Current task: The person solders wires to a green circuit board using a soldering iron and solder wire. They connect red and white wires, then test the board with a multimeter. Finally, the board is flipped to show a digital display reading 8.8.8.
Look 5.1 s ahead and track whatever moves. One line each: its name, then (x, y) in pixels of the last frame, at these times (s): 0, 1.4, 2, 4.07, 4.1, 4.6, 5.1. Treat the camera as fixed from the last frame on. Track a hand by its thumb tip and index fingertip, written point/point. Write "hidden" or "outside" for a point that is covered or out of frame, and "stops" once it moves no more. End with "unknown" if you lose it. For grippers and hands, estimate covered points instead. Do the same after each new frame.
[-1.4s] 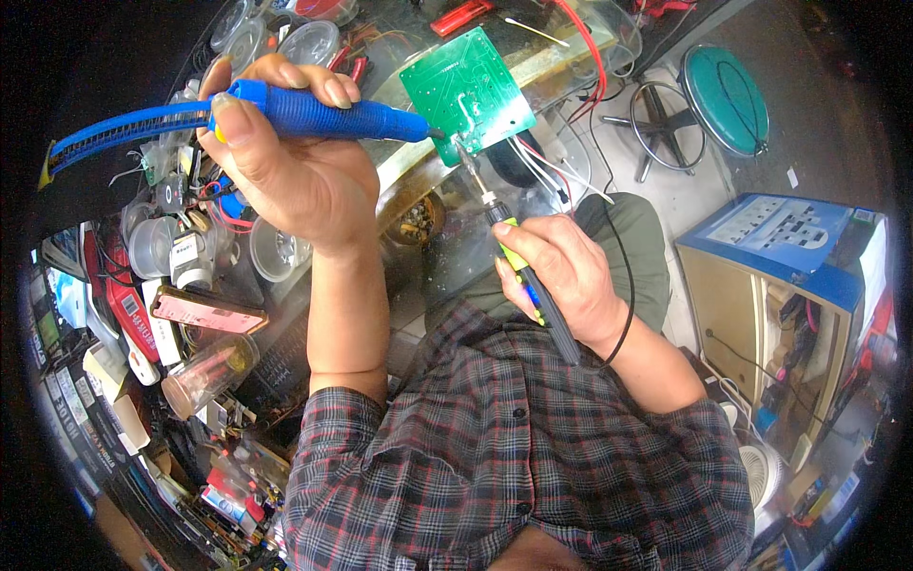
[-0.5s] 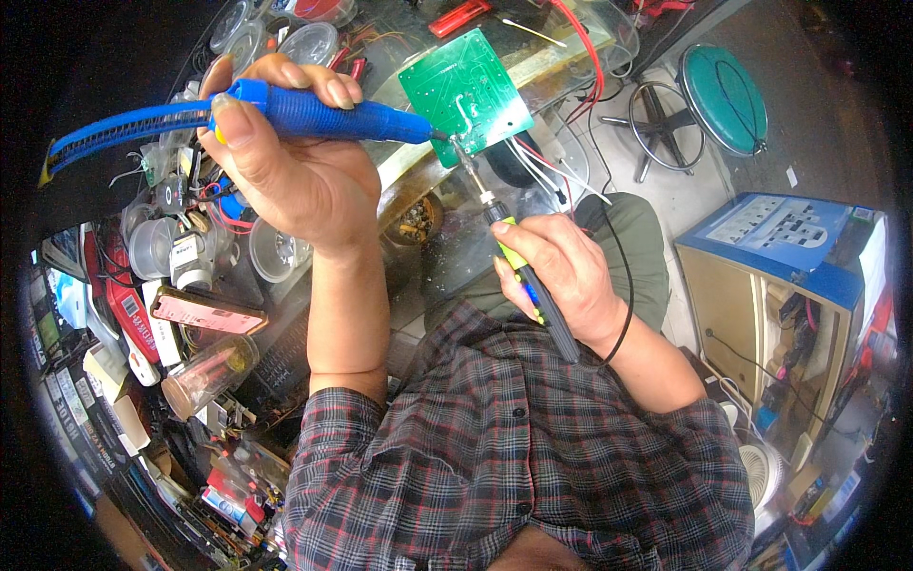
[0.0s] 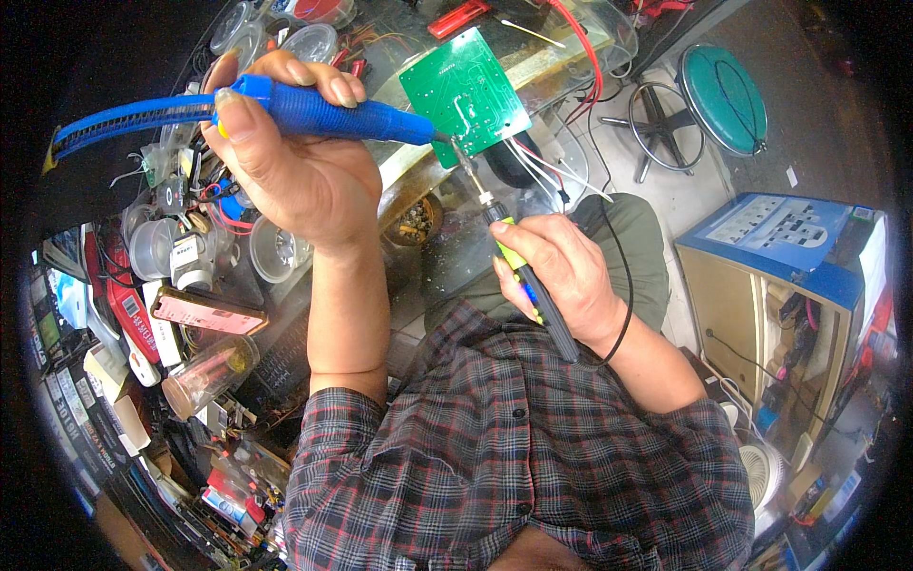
blue desoldering pump: (262, 107) (222, 202) (212, 171) (394, 226) (393, 226) (408, 195) (416, 208)
green and black soldering iron: (514, 257) (562, 262) (545, 240) hidden hidden hidden hidden
left hand: (199, 131)/(239, 49) (183, 226)/(152, 145) (207, 185)/(152, 158) (427, 245)/(428, 221) (426, 245)/(428, 222) (400, 204)/(412, 158) (388, 219)/(383, 162)
right hand: (501, 262)/(501, 224) (546, 275)/(555, 240) (531, 250)/(532, 212) unknown

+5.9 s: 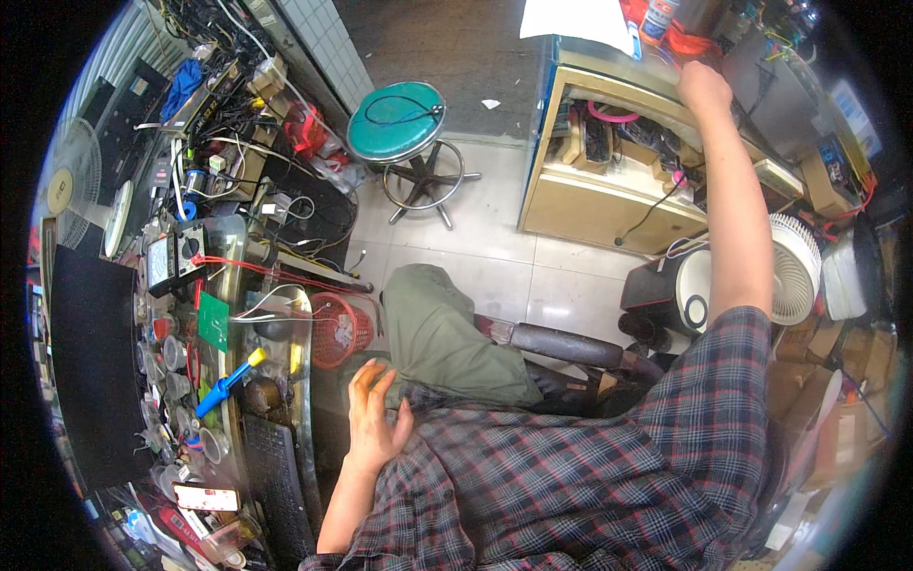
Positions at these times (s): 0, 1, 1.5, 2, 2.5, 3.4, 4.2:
red wire with blue terminal: hidden hidden hidden (345, 209) (336, 243) (300, 327) (290, 336)
left hand: (401, 404)/(392, 371) (408, 394)/(400, 360) (404, 381)/(398, 350) (319, 301)/(349, 283) (314, 305)/(330, 306) (230, 332)/(212, 318) (274, 342)/(283, 333)
right hand: (690, 77)/(690, 77) (682, 88)/(687, 71) (667, 42)/(662, 46) (341, 264)/(337, 257) (327, 292)/(327, 287) (312, 328)/(308, 327) (317, 347)/(290, 335)

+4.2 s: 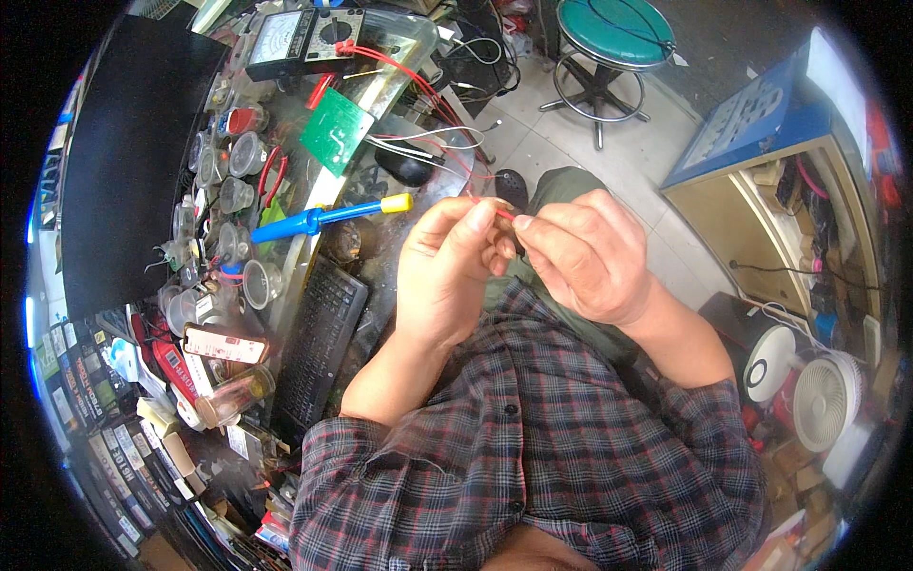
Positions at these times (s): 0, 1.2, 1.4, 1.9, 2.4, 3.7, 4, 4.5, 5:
red wire with blue terminal: (505, 216) (423, 212) (433, 264) (407, 247) hidden hidden hidden hidden hidden
left hand: (474, 212)/(491, 204) (426, 216)/(429, 218) (418, 247)/(416, 241) (398, 244)/(400, 228) (353, 203)/(351, 186) (400, 263)/(392, 252) stops
right hand: (532, 246)/(521, 221) (490, 116)/(486, 109) (422, 7)/(423, 26) outside outside (581, 285)/(573, 240) (579, 284)/(570, 242) (587, 273)/(573, 229) (586, 280)/(569, 233)

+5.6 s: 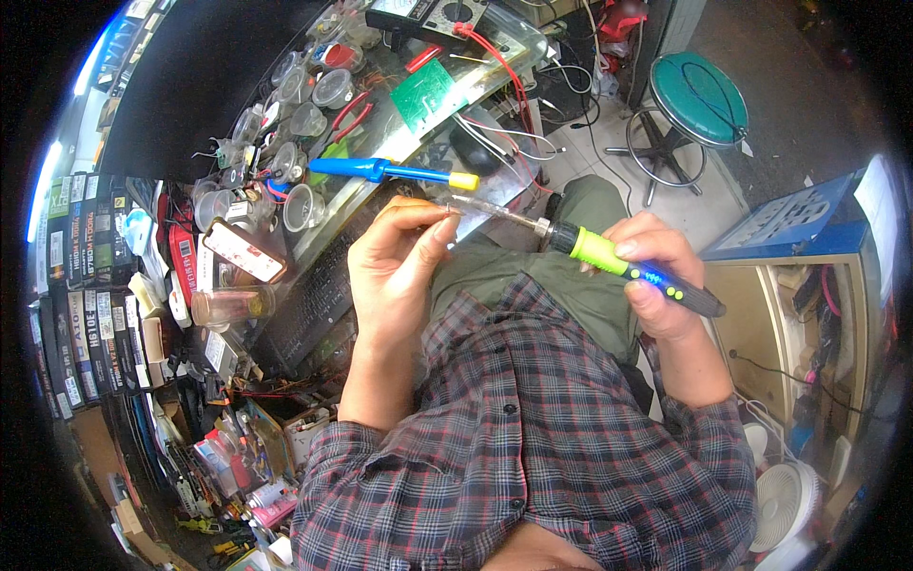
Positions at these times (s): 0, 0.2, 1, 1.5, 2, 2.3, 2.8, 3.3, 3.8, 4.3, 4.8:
green and black soldering iron: (595, 250) (599, 246) (558, 269) (552, 268) (555, 263) (557, 262) (559, 268) (561, 270) (617, 162) outside hidden
left hand: (452, 229)/(449, 213) (452, 223)/(447, 207) (438, 210)/(435, 193) (443, 211)/(438, 196) (439, 210)/(435, 196) (439, 210)/(434, 195) (443, 208)/(438, 198) (442, 209)/(441, 202) (426, 207)/(424, 201) (448, 242)/(456, 233) (430, 193)/(426, 181)
right hand: (622, 296)/(614, 248) (627, 291)/(618, 243) (565, 308)/(562, 286) (559, 308)/(558, 286) (564, 302)/(561, 279) (563, 302)/(561, 277) (561, 307)/(566, 286) (561, 310)/(567, 289) (620, 190)/(633, 165) outside outside

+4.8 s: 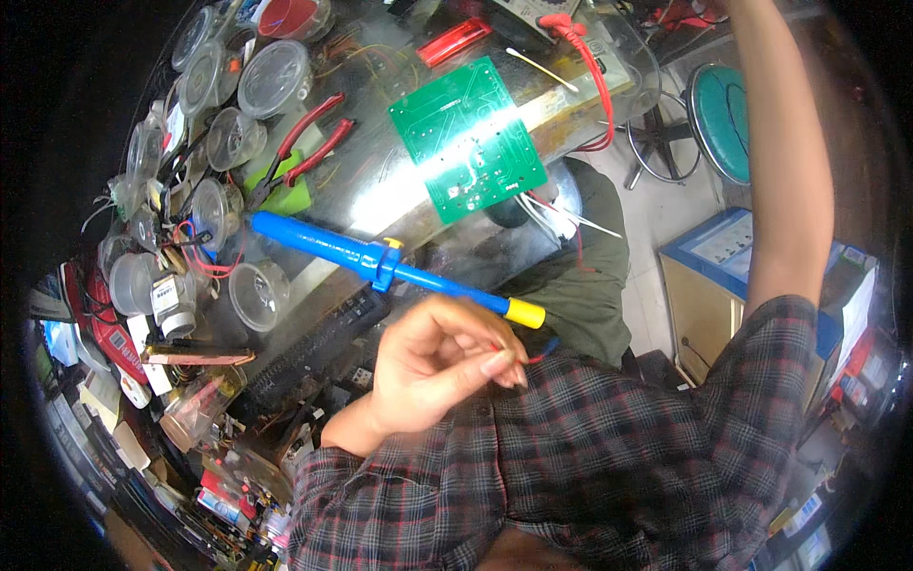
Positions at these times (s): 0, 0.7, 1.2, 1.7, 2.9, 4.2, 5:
green circuit board: (466, 140) (466, 140) (473, 134) (595, 320) (535, 376) (496, 337) (508, 356)
red wire with blue terminal: (534, 358) (592, 343) (613, 334) (630, 368) (535, 482) hidden hidden
left hand: (494, 363)/(488, 342) (515, 307)/(480, 209) (455, 199)/(456, 55) (528, 341)/(662, 311) (350, 438)/(513, 368) (460, 471)/(458, 256) (535, 468)/(401, 239)
right hand: outside (597, 359)/(572, 339) (626, 351)/(596, 328) (642, 376)/(619, 364) (552, 463)/(567, 488) (548, 439)/(558, 444) (524, 408)/(539, 410)

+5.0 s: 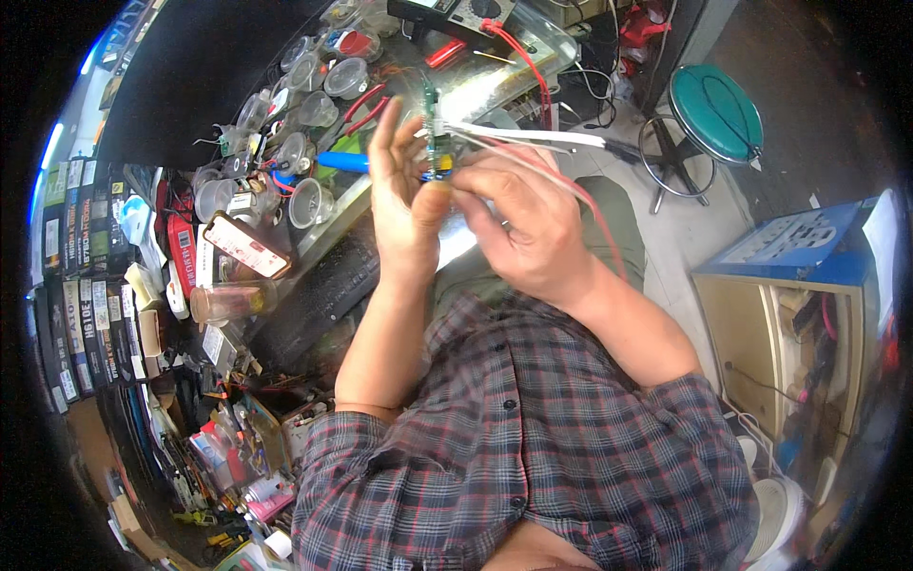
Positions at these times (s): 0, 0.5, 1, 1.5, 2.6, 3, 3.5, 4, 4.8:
green circuit board: (431, 131) (421, 96) (414, 85) (419, 88) (442, 91) (436, 89) (437, 87) stops
left hand: (441, 192)/(392, 105) (467, 137)/(377, 74) (443, 101)/(380, 73) (455, 122)/(382, 71) (453, 119)/(412, 85) (428, 134)/(417, 102) (431, 124)/(417, 100) (423, 103)/(421, 91) (420, 99)/(427, 93)
right hand: (458, 202)/(459, 181) (456, 149)/(452, 136) (439, 111)/(436, 106) (446, 127)/(450, 106) (453, 120)/(454, 114) (460, 114)/(456, 108) (450, 118)/(446, 109) (446, 114)/(446, 108) (449, 126)/(457, 123)

